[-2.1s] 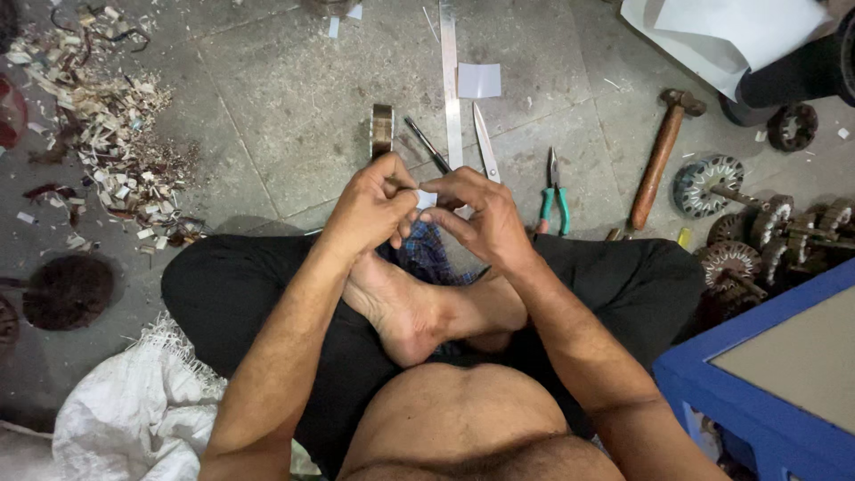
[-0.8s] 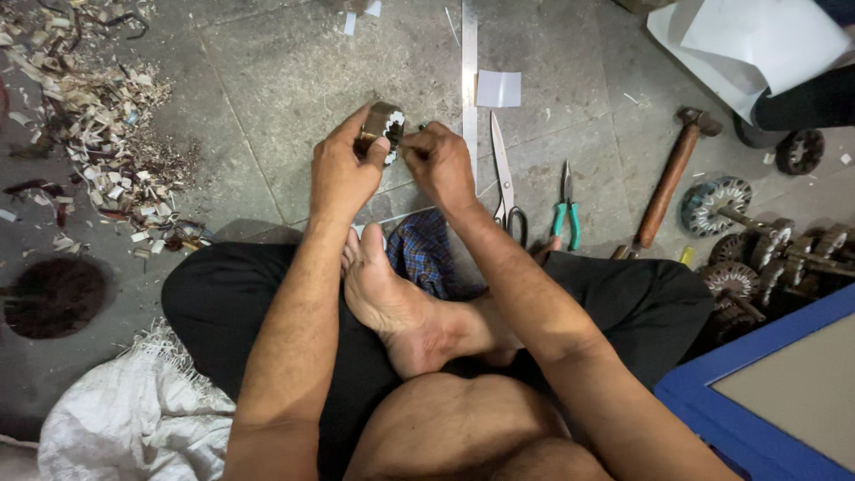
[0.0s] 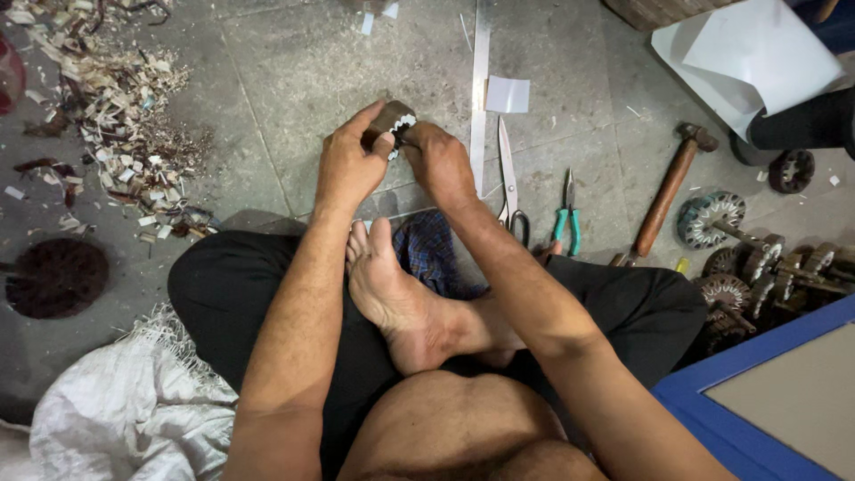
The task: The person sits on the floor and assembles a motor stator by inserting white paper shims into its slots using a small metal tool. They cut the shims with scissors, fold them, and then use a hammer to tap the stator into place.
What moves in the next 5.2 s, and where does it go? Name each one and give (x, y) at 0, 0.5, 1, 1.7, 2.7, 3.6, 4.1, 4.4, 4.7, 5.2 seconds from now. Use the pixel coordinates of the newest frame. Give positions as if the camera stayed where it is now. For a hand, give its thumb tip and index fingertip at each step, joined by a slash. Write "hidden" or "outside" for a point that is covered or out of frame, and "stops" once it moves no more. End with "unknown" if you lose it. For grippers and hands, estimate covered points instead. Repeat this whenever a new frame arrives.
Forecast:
round metal motor stator with white-lined slots: (391, 128) (387, 130) (386, 135) (373, 135) (386, 145) stops
left hand: (386, 142)/(380, 106) (368, 123)/(368, 100) (374, 120)/(365, 106) (349, 108)/(364, 121) (366, 117)/(376, 120) (380, 122)/(384, 120) (391, 128)/(385, 122) (396, 126)/(387, 113) stops
right hand: (404, 150)/(405, 136) (412, 151)/(418, 139) (405, 151)/(406, 140) (426, 141)/(426, 131) (427, 144)/(427, 135) (418, 152)/(420, 146) (411, 160)/(416, 151) (411, 167)/(411, 153) (410, 167)/(407, 155) (411, 162)/(412, 148)

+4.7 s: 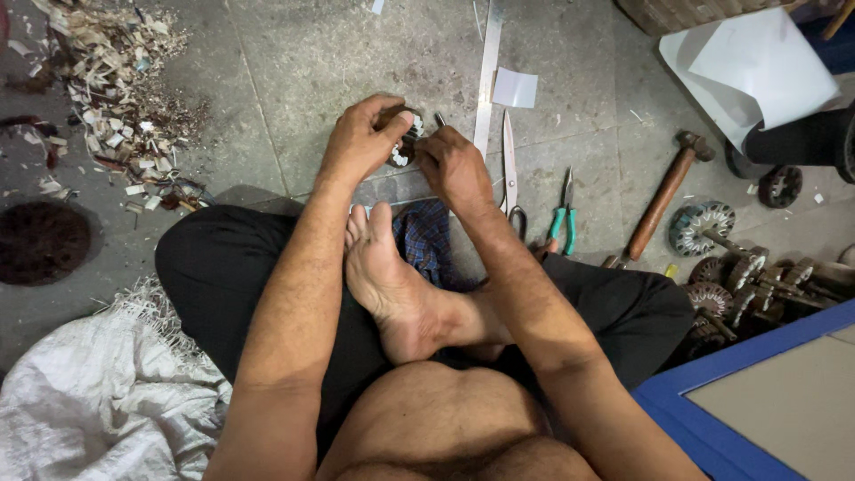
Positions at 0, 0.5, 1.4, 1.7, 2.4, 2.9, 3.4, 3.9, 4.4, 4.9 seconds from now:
round metal motor stator with white-lined slots: (402, 136) (403, 136) (405, 136) (405, 137) (409, 139) (423, 142) (417, 141) (425, 143) (416, 141) (426, 136)
left hand: (409, 118)/(399, 103) (412, 117)/(401, 99) (414, 120)/(404, 100) (413, 120)/(405, 102) (423, 119)/(409, 101) (429, 121)/(411, 107) (426, 116)/(404, 111) (433, 123)/(403, 108) (421, 146)/(402, 110) (429, 162)/(410, 115)
right hand: (420, 159)/(418, 146) (421, 154)/(423, 139) (416, 152)/(426, 148) (429, 159)/(430, 152) (421, 174)/(420, 154) (424, 176)/(426, 158) (417, 174)/(427, 158) (413, 178)/(429, 160) (426, 184)/(428, 155) (436, 182)/(438, 154)

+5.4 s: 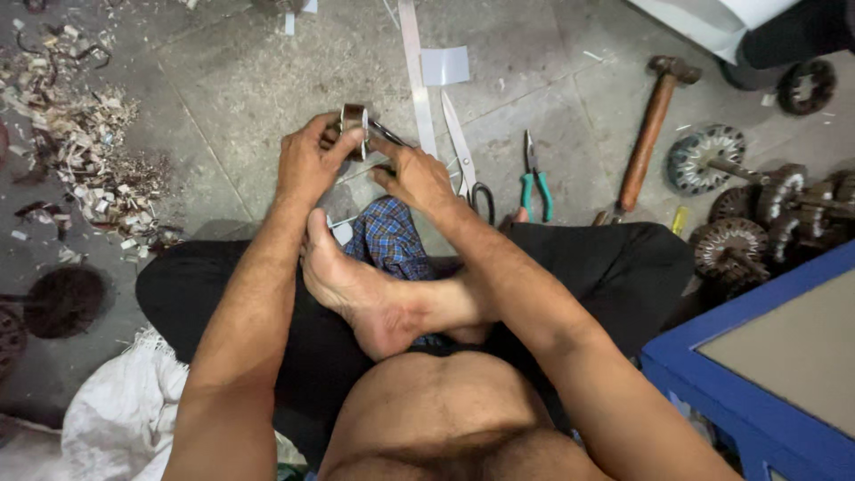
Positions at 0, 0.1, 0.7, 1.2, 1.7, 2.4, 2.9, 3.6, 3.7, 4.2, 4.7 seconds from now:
round metal motor stator with white-lined slots: (354, 132) (351, 129) (373, 123) (339, 175) (344, 196) (314, 121) (319, 130) (329, 124) (342, 140) stops
small white paper shim: hidden hidden hidden (427, 195) (427, 195) (427, 195) (427, 195) (451, 169) (458, 168) (446, 225) (443, 283)
left hand: (361, 134)/(343, 117) (355, 126)/(339, 112) (314, 112)/(324, 108) (311, 215)/(313, 140) (304, 230)/(315, 149) (311, 111)/(320, 122) (327, 129)/(324, 125) (329, 136)/(317, 118) (316, 145)/(297, 122) (435, 247)/(435, 218) (435, 288)/(423, 231)
right hand: (373, 178)/(372, 143) (368, 178)/(368, 141) (423, 132)/(399, 137) (399, 213)/(371, 195) (392, 239)/(376, 213) (322, 147)/(319, 131) (426, 179)/(434, 166) (444, 179)/(464, 172) (455, 173)/(457, 164) (474, 210)/(476, 171) (471, 187)/(483, 145)

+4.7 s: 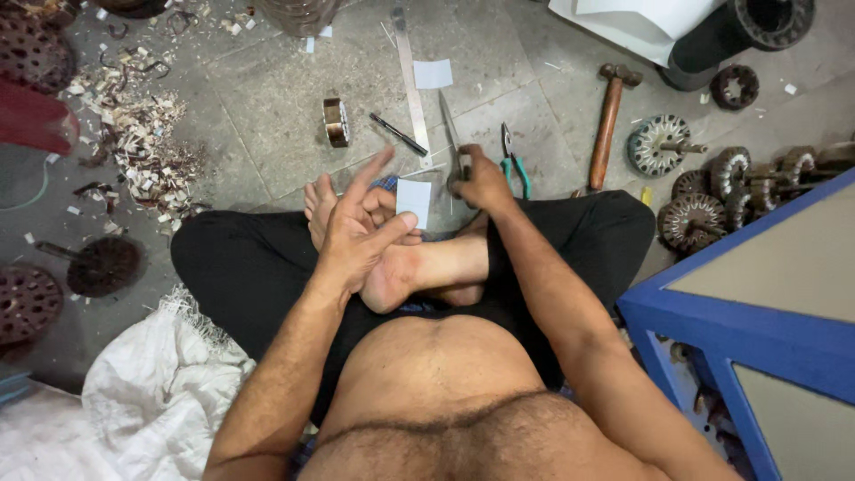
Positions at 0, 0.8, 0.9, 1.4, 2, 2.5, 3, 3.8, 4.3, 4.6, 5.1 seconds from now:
small white paper shim: (413, 203) (440, 175) (439, 174) (440, 181) (441, 180) (437, 180) (438, 184) (353, 250) (395, 291) (401, 277) (396, 282)
large black-handled scissors: (454, 154) (474, 238) (473, 238) (469, 241) (470, 237) (466, 235) (465, 235) (475, 159) (473, 168) stops
left hand: (410, 219)/(399, 170) (442, 187)/(433, 137) (441, 187)/(433, 137) (445, 191)/(437, 141) (444, 191)/(437, 144) (441, 190)/(435, 143) (441, 194)/(435, 148) (357, 259)/(351, 252) (388, 307)/(395, 287) (294, 403)/(284, 382) outside
right hand: (456, 186)/(464, 148) (483, 330)/(479, 227) (477, 330)/(480, 232) (468, 329)/(476, 232) (459, 324)/(474, 229) (455, 315)/(473, 229) (452, 311)/(472, 227) (455, 188)/(484, 147) (407, 272)/(391, 266) (403, 280)/(391, 251) (402, 282)/(388, 254)

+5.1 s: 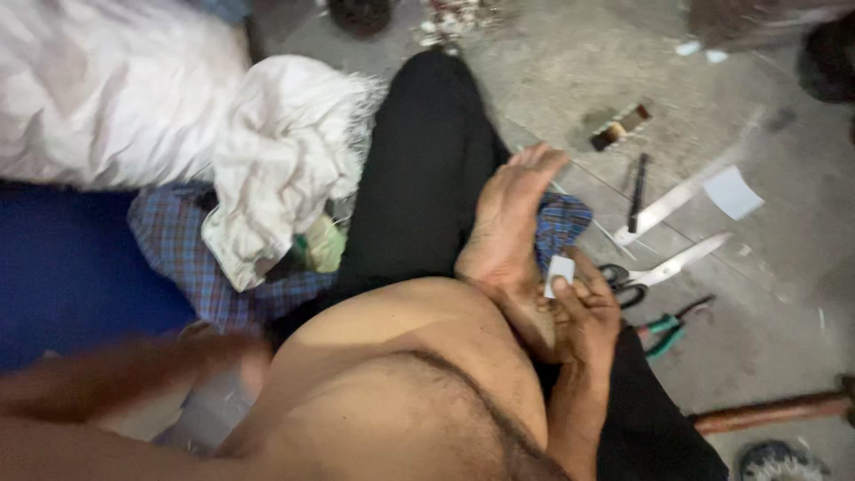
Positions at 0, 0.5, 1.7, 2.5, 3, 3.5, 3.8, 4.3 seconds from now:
small white paper shim: (558, 275) (586, 268) (619, 308) (616, 324) (624, 337) (621, 333) (615, 329) (631, 332)
left hand: (242, 341)/(235, 338) (253, 249)/(247, 236) (607, 323)/(627, 301) (620, 313)/(626, 311) (616, 326)/(628, 326) (631, 333)/(643, 327) (633, 333)/(642, 326) (643, 335)/(653, 329)
right hand: (557, 279)/(571, 250) (582, 272)/(598, 244) (628, 322)/(670, 304) (635, 330)/(653, 328) (629, 350)/(644, 346) (631, 345)/(643, 336) (626, 344)/(641, 336) (646, 347)/(659, 346)

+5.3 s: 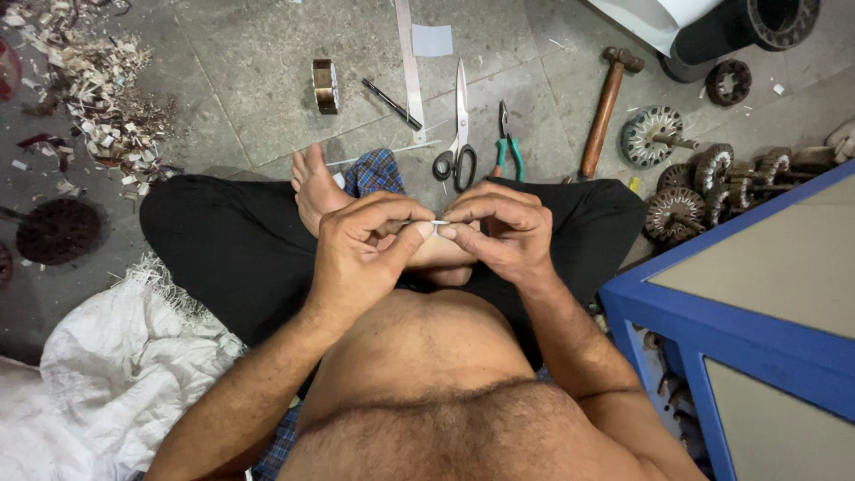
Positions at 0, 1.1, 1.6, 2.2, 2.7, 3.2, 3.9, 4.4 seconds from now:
small white paper shim: (427, 224) (442, 222) (445, 226) (450, 233) (450, 229) (461, 234) (469, 234) (473, 231)
left hand: (427, 228)/(423, 212) (434, 233)/(435, 214) (434, 236)/(438, 214) (431, 240)/(436, 223) (430, 240)/(435, 221) (433, 241)/(438, 224) (433, 243)/(441, 226) (440, 237)/(445, 222)

